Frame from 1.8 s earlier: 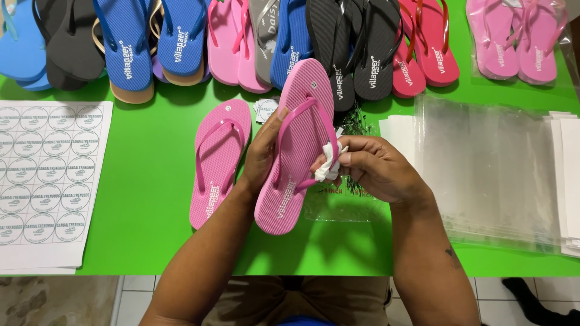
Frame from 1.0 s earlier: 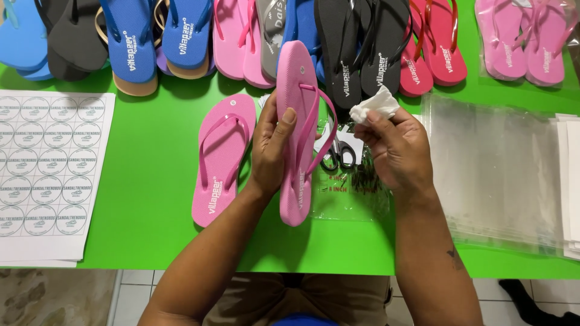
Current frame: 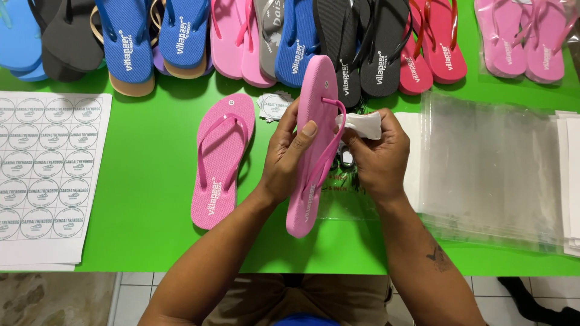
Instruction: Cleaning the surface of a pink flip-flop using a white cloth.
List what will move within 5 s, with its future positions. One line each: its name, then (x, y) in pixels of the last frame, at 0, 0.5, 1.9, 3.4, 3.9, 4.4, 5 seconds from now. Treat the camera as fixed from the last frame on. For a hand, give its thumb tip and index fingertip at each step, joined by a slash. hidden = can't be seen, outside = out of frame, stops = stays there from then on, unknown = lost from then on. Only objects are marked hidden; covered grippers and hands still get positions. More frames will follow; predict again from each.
pink flip-flop: (314, 147) (312, 153) (286, 132) (293, 133) (311, 142) (320, 148) (305, 145)
white cloth: (362, 125) (363, 119) (331, 158) (325, 153) (344, 141) (357, 127) (328, 160)
left hand: (309, 121)/(310, 87) (311, 118)/(322, 95) (262, 104)/(272, 82) (285, 115)/(270, 82) (313, 132)/(296, 91) (324, 140)/(312, 94) (294, 117)/(293, 88)
right hand: (340, 127)/(356, 127) (359, 114)/(354, 112) (319, 159)/(319, 153) (318, 163)/(317, 160) (338, 149)/(335, 146) (353, 132)/(350, 128) (320, 166)/(321, 159)

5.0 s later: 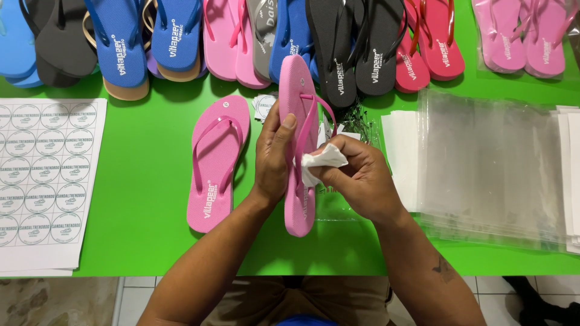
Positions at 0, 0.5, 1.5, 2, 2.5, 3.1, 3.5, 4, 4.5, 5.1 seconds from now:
pink flip-flop: (300, 146) (307, 152) (325, 177) (322, 175) (321, 173) (312, 167) (306, 160) (310, 163) (303, 153) (307, 156)
white cloth: (322, 161) (382, 122) (378, 121) (380, 119) (368, 120) (360, 119) (349, 117) (355, 114) (329, 130) (345, 115)
left hand: (287, 118)/(286, 89) (294, 111)/(324, 108) (352, 178)/(354, 137) (348, 174)/(348, 140) (349, 169)/(347, 140) (320, 129)/(331, 133) (307, 118)/(317, 128) (310, 123)/(321, 131) (293, 104)/(315, 114) (293, 109)/(320, 113)
right hand: (314, 168)/(315, 160) (377, 122)/(379, 116) (357, 117)/(376, 122) (360, 114)/(380, 117) (361, 114)/(378, 112) (353, 120)/(370, 107) (338, 138)/(350, 107) (348, 120)/(358, 99) (328, 136)/(333, 123) (340, 122)/(348, 107)

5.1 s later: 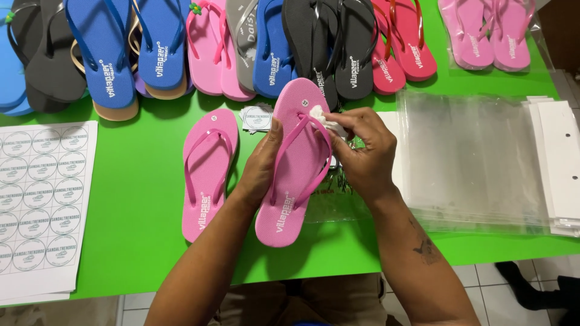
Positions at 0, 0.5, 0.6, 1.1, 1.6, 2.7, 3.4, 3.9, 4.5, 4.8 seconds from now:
pink flip-flop: (294, 162) (291, 156) (294, 160) (290, 154) (292, 155) (279, 138) (257, 128) (252, 127) (245, 126) (259, 132)
white cloth: (326, 120) (315, 128) (323, 122) (305, 136) (283, 149) (288, 151) (262, 183) (267, 182) (278, 181) (300, 165)
left hand: (276, 119)/(303, 120) (262, 120)/(290, 112) (272, 124)/(297, 114) (257, 125)/(278, 109) (268, 135)/(295, 135) (242, 112)/(285, 105) (224, 117)/(249, 99) (210, 116)/(235, 93) (201, 117)/(231, 98) (264, 115)/(254, 96)
right hand: (321, 128)/(328, 113) (314, 135)/(318, 120) (318, 129)/(324, 115) (305, 145)/(310, 130) (296, 157)/(292, 151) (286, 160)/(286, 142) (269, 192)/(260, 178) (277, 188)/(267, 181) (286, 183)/(276, 171) (294, 168)/(291, 135)

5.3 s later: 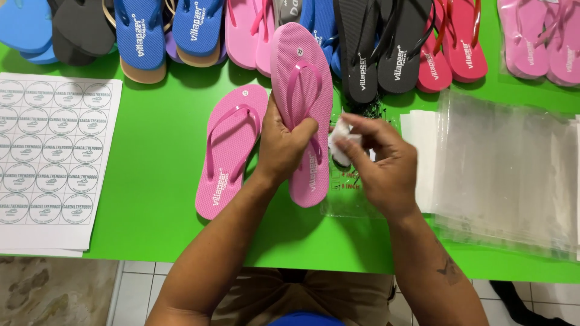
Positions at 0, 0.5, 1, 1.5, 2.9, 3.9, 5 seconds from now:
pink flip-flop: (304, 115) (309, 122) (311, 124) (337, 165) (326, 158) (258, 101) (334, 198)
white cloth: (343, 139) (331, 135) (336, 134) (430, 96) (397, 105) (336, 144) (404, 112)
left hand: (312, 126)/(305, 96) (315, 131)/(310, 100) (318, 135)/(310, 105) (356, 180)/(366, 142) (337, 135)/(344, 124) (242, 86)/(232, 75) (330, 110)/(353, 133)
right hand: (339, 141)/(345, 117) (329, 138)/(331, 122) (338, 134)/(338, 119) (434, 97)/(439, 86) (386, 112)/(400, 92) (333, 150)/(335, 135) (390, 119)/(393, 107)

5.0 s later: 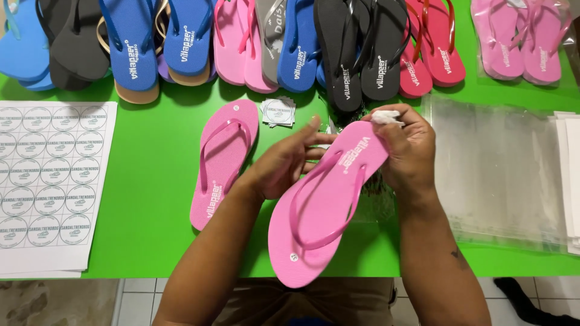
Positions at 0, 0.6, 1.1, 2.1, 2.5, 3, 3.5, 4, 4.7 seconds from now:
pink flip-flop: (326, 204) (310, 214) (307, 211) (303, 154) (274, 129) (247, 119) (325, 164) (328, 188) (318, 162)
white cloth: (387, 118) (351, 130) (352, 127) (328, 138) (340, 152) (344, 132) (407, 102) (375, 114) (372, 121)
left hand: (316, 120)/(341, 141) (344, 167)/(346, 171) (341, 162)/(341, 165) (286, 99)/(289, 103) (233, 86)/(237, 89) (189, 105)/(192, 103) (254, 87)/(310, 118) (346, 175)/(354, 142) (324, 130)/(324, 120)
right hand: (374, 126)/(376, 114) (360, 127)/(346, 127) (357, 127)/(346, 119) (326, 148)/(326, 136) (342, 157)/(339, 149) (335, 145)/(344, 129) (400, 112)/(406, 100) (365, 117)/(369, 106) (366, 120)/(375, 114)

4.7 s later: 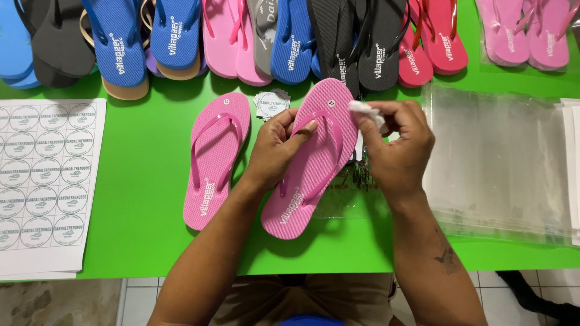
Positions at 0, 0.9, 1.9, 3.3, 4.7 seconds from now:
pink flip-flop: (312, 158) (297, 138) (318, 142) stops
white cloth: (366, 113) (341, 118) (363, 131) hidden hidden
left hand: (317, 124)/(317, 113) (281, 99)/(282, 90) (284, 107)/(298, 98) (323, 124)/(307, 101) (292, 110)/(302, 102)
right hand: (360, 112)/(369, 106) (336, 126)/(342, 112) (342, 121)/(337, 133) (344, 115)/(338, 139) (335, 122)/(329, 113)

